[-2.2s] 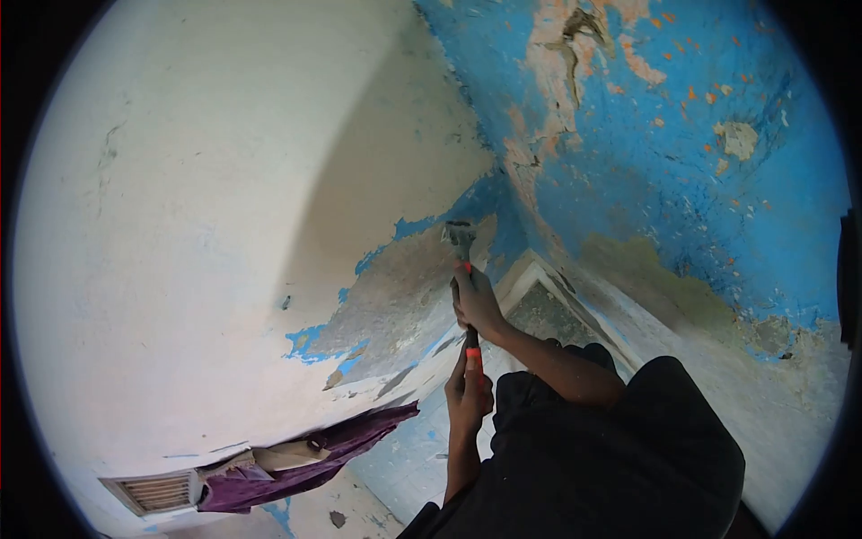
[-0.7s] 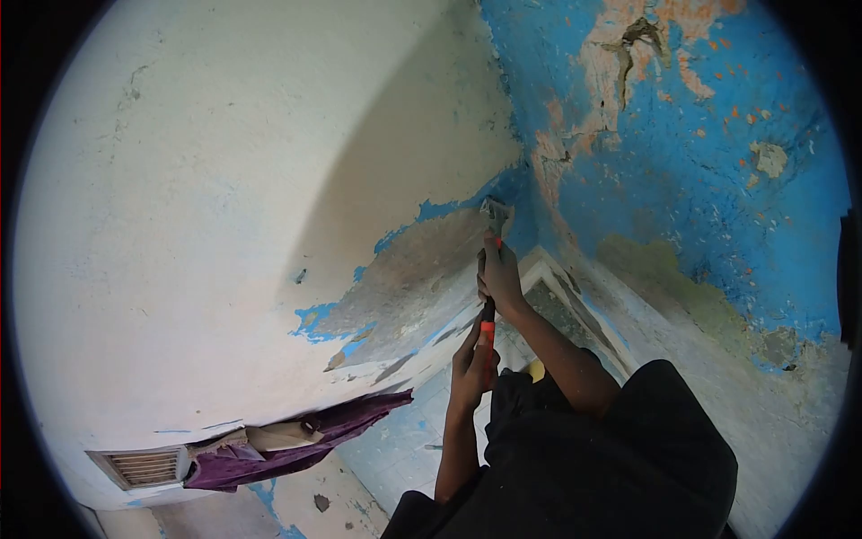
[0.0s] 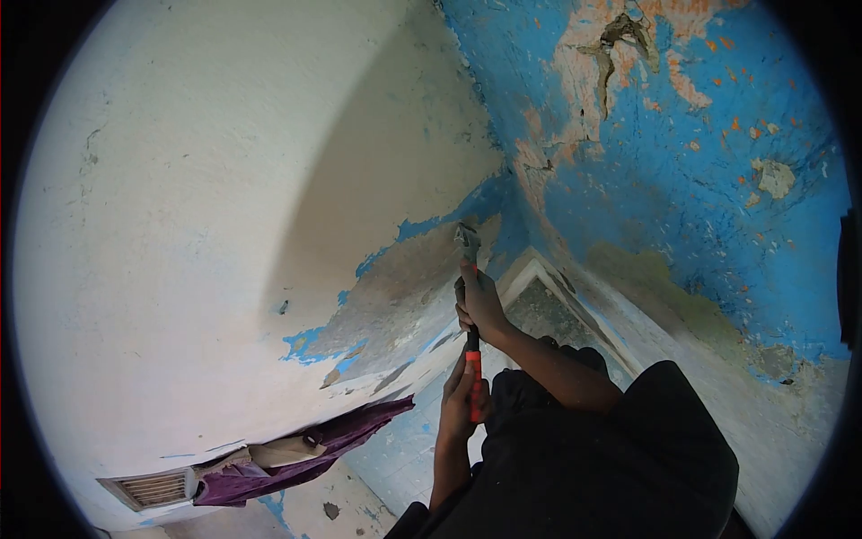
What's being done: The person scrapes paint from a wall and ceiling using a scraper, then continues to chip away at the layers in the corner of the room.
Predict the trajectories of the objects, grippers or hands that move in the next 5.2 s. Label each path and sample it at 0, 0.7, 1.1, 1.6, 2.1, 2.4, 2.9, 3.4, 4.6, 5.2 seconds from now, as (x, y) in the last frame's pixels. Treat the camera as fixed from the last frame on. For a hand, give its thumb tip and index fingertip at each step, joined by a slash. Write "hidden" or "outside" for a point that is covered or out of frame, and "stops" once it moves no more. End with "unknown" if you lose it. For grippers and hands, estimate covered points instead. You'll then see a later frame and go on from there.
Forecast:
orange and black long-handled paint scraper: (471, 321) (474, 324) (481, 310) (475, 317) (474, 320) (473, 319) (473, 324) (468, 325) (490, 293) (501, 291)
left hand: (469, 364)/(477, 348) (472, 363)/(480, 350) (475, 351)/(480, 338) (468, 356)/(471, 341) (467, 361)/(472, 345) (468, 354)/(473, 339) (466, 363)/(466, 345) (464, 365)/(464, 348) (483, 330)/(483, 317) (498, 326)/(499, 315)
right hand: (465, 260)/(463, 288) (466, 266)/(464, 294) (476, 253)/(476, 283) (471, 257)/(467, 283) (470, 260)/(468, 284) (466, 261)/(464, 285) (466, 266)/(464, 291) (462, 269)/(460, 293) (483, 257)/(484, 273) (490, 256)/(490, 270)

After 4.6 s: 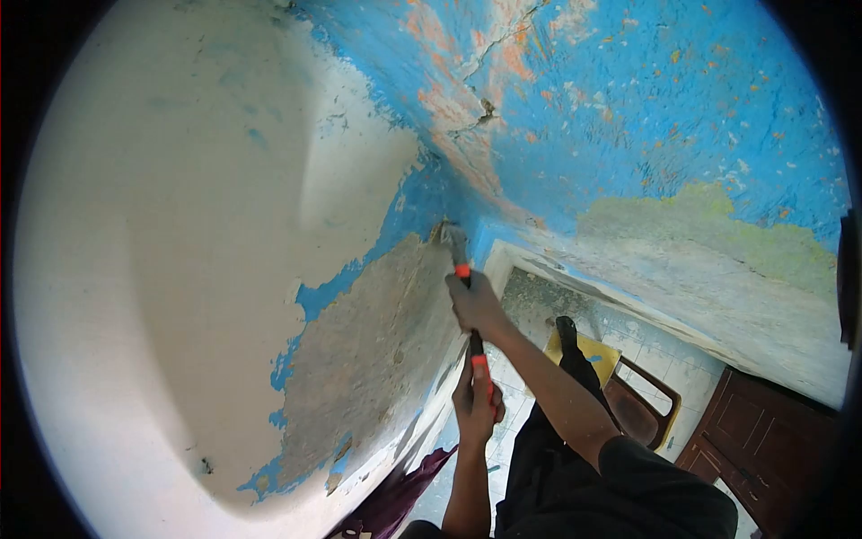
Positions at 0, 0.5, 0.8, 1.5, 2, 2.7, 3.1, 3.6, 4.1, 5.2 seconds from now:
orange and black long-handled paint scraper: (473, 322) (486, 314) (488, 320) (490, 328) (489, 327) (492, 340) (491, 314) (495, 303) (501, 297) (494, 299)
left hand: (482, 373)/(476, 353) (500, 361)/(494, 343) (508, 373)/(501, 353) (512, 373)/(516, 359) (507, 369)/(508, 350) (516, 378)/(527, 372) (528, 339)/(528, 354) (539, 312)/(538, 311) (557, 307)/(546, 300) (541, 308)/(526, 299)
right hand: (446, 281)/(455, 299) (454, 277)/(461, 293) (454, 285)/(466, 302) (456, 289)/(468, 304) (454, 277)/(464, 294) (453, 304)/(463, 315) (453, 282)/(462, 286) (459, 282)/(464, 278) (467, 284)/(471, 279) (457, 282)/(459, 274)

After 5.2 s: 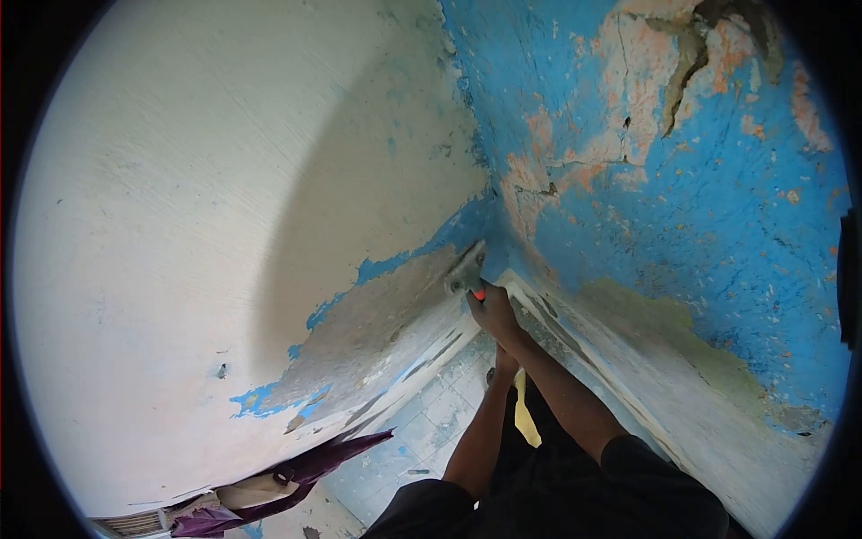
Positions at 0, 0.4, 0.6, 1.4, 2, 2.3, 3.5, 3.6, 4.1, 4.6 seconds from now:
orange and black long-handled paint scraper: (490, 319) (492, 321) (490, 315) (493, 327) (491, 315) (496, 327) (484, 339) (472, 340) (447, 352) (444, 368)
left hand: (525, 341)/(515, 329) (527, 345)/(518, 334) (525, 343)/(517, 331) (522, 354)/(525, 351) (513, 327)/(514, 339) (493, 294)/(490, 314) (476, 305)/(473, 325) (460, 306)/(467, 328) (416, 325)/(445, 337) (411, 340)/(438, 354)
right hand: (468, 294)/(472, 289) (468, 300)/(473, 295) (466, 295)/(470, 290) (467, 304)/(472, 300) (527, 335)/(511, 356) (529, 331)/(521, 357) (514, 351)/(514, 365) (501, 362)/(507, 371) (470, 393)/(479, 397) (468, 407)/(479, 415)

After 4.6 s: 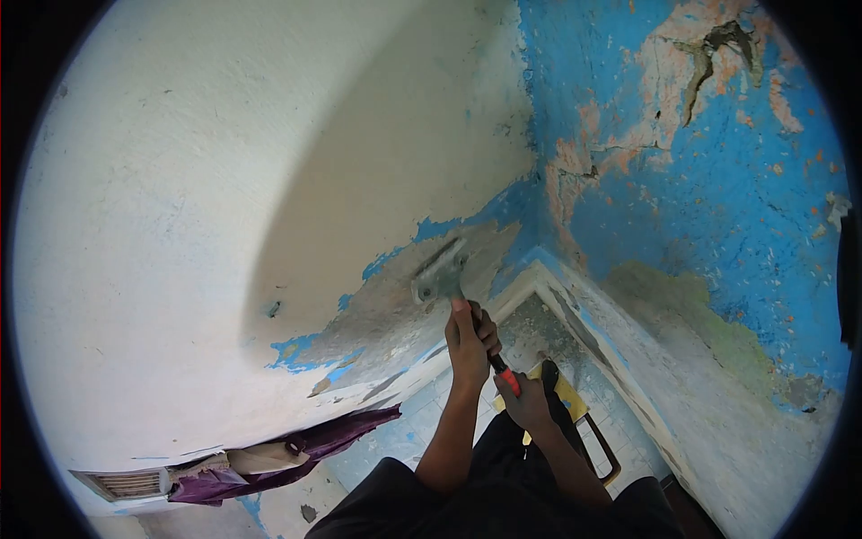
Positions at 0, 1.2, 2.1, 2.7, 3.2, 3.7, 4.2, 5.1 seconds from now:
orange and black long-handled paint scraper: (480, 336) (482, 339) (481, 314) (494, 327) (490, 335) (494, 323) (476, 351) (449, 371)
left hand: (455, 302)/(478, 319) (458, 295)/(478, 316) (447, 274)/(476, 297) (481, 285)/(493, 310) (484, 286)/(490, 315) (500, 263)/(502, 294) (469, 298)/(498, 291) (438, 309)/(476, 302)
right hand: (497, 378)/(506, 388) (492, 372)/(499, 381) (494, 357)/(503, 363) (499, 367)/(504, 390) (492, 367)/(494, 396) (493, 357)/(491, 390) (485, 387)/(472, 428) (450, 406)/(443, 442)

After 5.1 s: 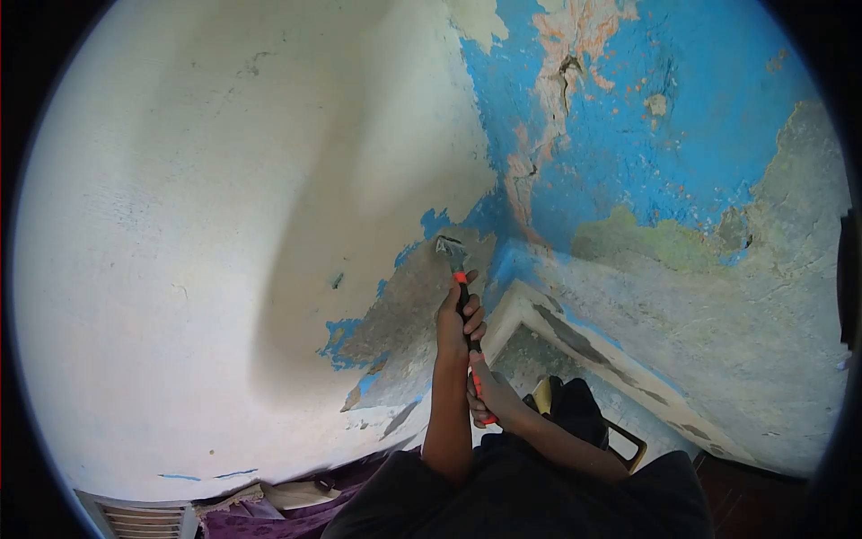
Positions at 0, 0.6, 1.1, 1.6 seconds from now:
orange and black long-handled paint scraper: (469, 327) (474, 326) (484, 332) (483, 311)
left hand: (451, 280)/(477, 275) (456, 277)/(479, 270) (464, 288)/(486, 283) (471, 272)/(491, 269)
right hand: (476, 354)/(477, 394) (481, 350)/(482, 389) (490, 353)/(491, 390) (489, 334)/(489, 374)

